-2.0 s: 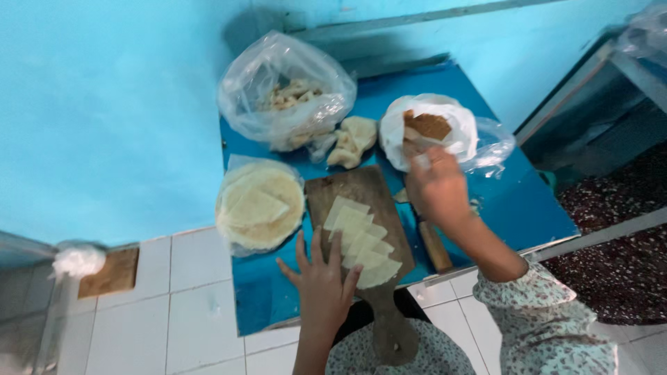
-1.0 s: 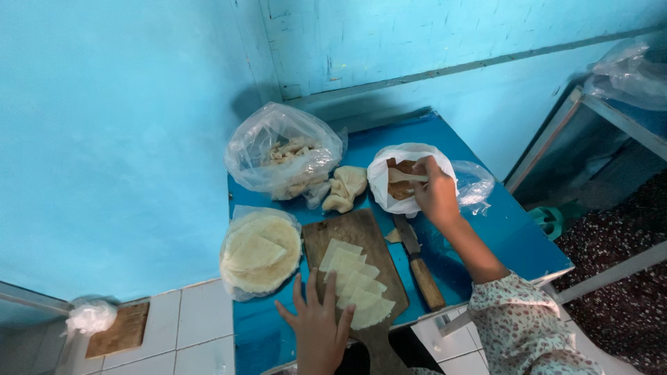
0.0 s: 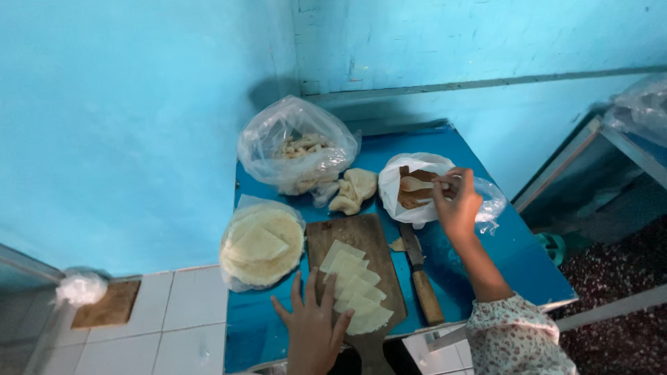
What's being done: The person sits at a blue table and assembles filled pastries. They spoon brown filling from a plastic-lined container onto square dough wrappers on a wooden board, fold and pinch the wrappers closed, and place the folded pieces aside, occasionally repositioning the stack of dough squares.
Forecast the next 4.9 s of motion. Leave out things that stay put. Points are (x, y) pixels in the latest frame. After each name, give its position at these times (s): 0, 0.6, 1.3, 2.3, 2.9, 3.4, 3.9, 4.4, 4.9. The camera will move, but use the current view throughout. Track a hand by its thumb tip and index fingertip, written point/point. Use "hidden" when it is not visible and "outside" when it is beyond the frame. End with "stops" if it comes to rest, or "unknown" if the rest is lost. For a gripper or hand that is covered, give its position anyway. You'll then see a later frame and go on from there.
small white plastic spoon: (423, 184) (436, 173) (426, 180) (402, 298) (397, 318) (459, 186) (444, 200) stops
left hand: (350, 306)/(332, 276) (368, 299)/(343, 267) (361, 298)/(341, 266) (363, 338)/(349, 323) (361, 332)/(351, 327) (363, 327)/(354, 320) (371, 333)/(367, 325) (370, 331)/(367, 327) (368, 335)/(365, 331)
right hand: (436, 179)/(450, 171) (448, 170)/(461, 165) (438, 170)/(451, 163) (431, 283)/(441, 266) (433, 336)/(446, 340) (488, 194)/(506, 180) (395, 325)/(400, 289) (398, 319)/(411, 279) (392, 321)/(414, 286)

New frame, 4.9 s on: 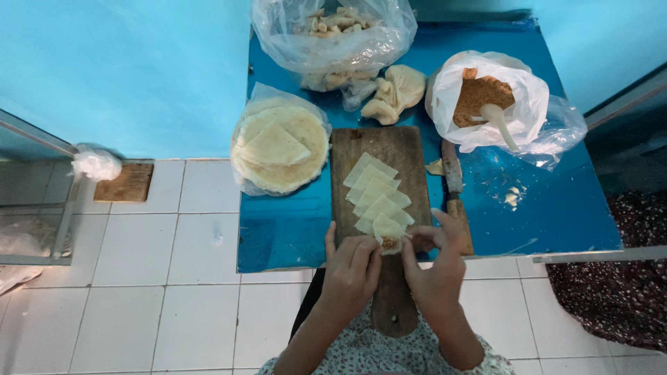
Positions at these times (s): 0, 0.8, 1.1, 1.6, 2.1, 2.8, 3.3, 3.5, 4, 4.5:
left hand: (377, 251)/(375, 247) (380, 257)/(379, 250) (382, 263)/(383, 249) (373, 262)/(384, 246) (383, 261)/(379, 245) (376, 247)/(380, 234) (380, 254)/(380, 245) (378, 248)/(378, 242) (369, 241)/(376, 236) (380, 235)/(377, 232)
right hand: (404, 241)/(436, 213) (391, 251)/(407, 238) (395, 259)/(409, 237) (397, 257)/(403, 237) (392, 254)/(397, 237) (394, 239)/(396, 208) (398, 251)/(399, 243) (395, 247)/(398, 232) (392, 233)/(401, 193) (394, 236)/(397, 220)

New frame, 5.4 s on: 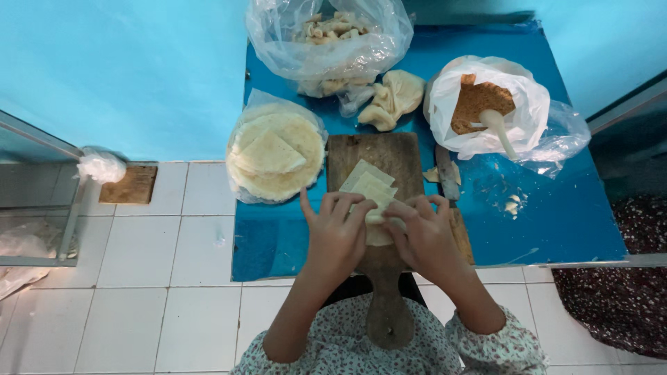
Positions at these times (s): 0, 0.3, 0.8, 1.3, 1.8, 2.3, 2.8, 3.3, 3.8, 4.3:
small white plastic spoon: (498, 129) (498, 129) (498, 129) (487, 114) (477, 115) (484, 119) (412, 217) (404, 226) (403, 228) (496, 157)
left hand: (363, 220)/(373, 206) (375, 230)/(386, 218) (352, 50)/(347, 54) (352, 59)/(347, 14) (372, 241)/(357, 217) (370, 231)/(360, 220) (359, 229)/(354, 216) (360, 230)/(351, 221) stops
right hand: (388, 225)/(391, 210) (396, 223)/(415, 186) (486, 159)/(517, 134) (499, 115)/(507, 90) (482, 103)/(506, 84) (509, 119)/(549, 102) (434, 213)/(456, 193) (431, 231)/(440, 227) (437, 242)/(417, 234) (517, 171)/(553, 174)

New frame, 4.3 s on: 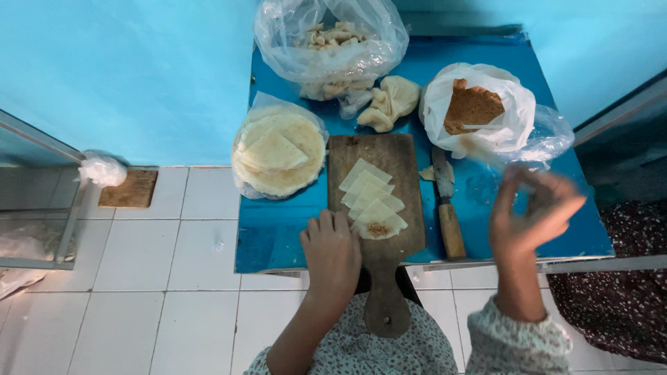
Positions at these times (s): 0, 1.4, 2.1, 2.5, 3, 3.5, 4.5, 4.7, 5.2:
small white plastic spoon: (488, 157) (462, 117) stops
left hand: (357, 233)/(347, 223) (352, 235)/(352, 226) (374, 232)/(370, 223) (376, 238)/(377, 227) (362, 248)/(378, 225) (368, 234)/(370, 224) (372, 228)/(372, 220) (370, 229)/(371, 225) (366, 245)/(369, 227)
right hand: (508, 171)/(542, 173) (393, 224)/(417, 196) (383, 234)/(397, 220) (387, 234)/(414, 217) (395, 246)/(403, 210) (387, 240)/(389, 212) (388, 227)/(382, 199) (392, 232)/(385, 204) (386, 233)/(384, 197)

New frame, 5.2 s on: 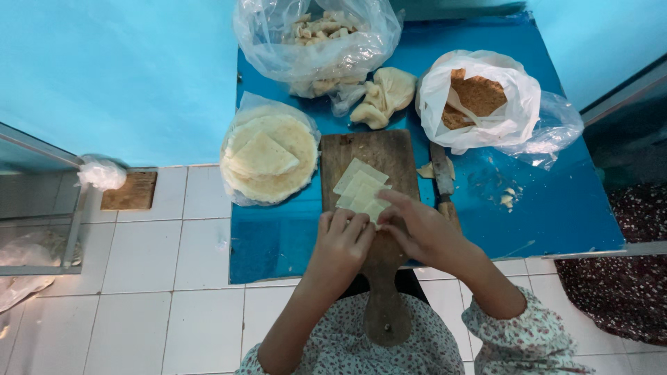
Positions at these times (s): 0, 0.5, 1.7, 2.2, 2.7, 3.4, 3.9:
thin pale dough wrapper: (376, 217) (377, 216) (375, 210) (367, 197) (382, 209) hidden hidden
left hand: (366, 244)/(369, 226) (369, 236)/(373, 221) (365, 220)/(367, 214) (359, 200)/(360, 185) (374, 219)/(385, 199) (370, 93)/(356, 39) (341, 223)/(332, 202)
right hand: (388, 230)/(383, 194) (388, 232)/(386, 196) (386, 212)/(381, 182) (379, 208)/(376, 189) (389, 205)/(390, 159) (465, 115)/(476, 91) (466, 99)/(483, 84)

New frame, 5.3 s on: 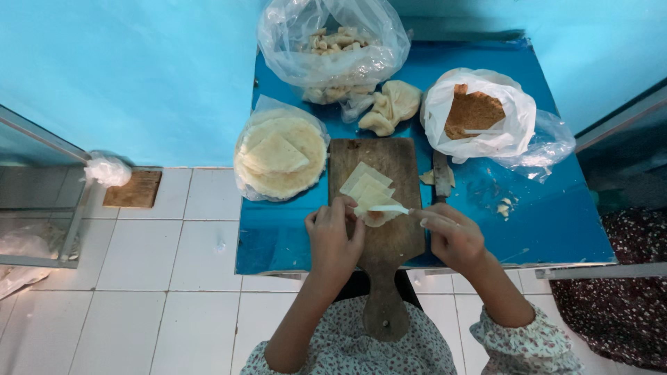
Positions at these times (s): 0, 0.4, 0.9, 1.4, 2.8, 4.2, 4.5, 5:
small white plastic spoon: (398, 209) (401, 216) (494, 132) (459, 123) stops
left hand: (361, 221)/(354, 205) (361, 220)/(354, 205) (366, 218)/(363, 204) (374, 220)/(370, 209) (373, 223)/(373, 208) (374, 232)/(370, 218) (367, 216)/(370, 205) (364, 224)/(365, 215)
right hand: (430, 216)/(431, 219) (435, 227)/(433, 229) (507, 141)/(533, 127) (397, 218)/(405, 190) (385, 225)/(394, 207) (387, 219)/(383, 194) (386, 212)/(383, 176) (386, 219)/(383, 198)

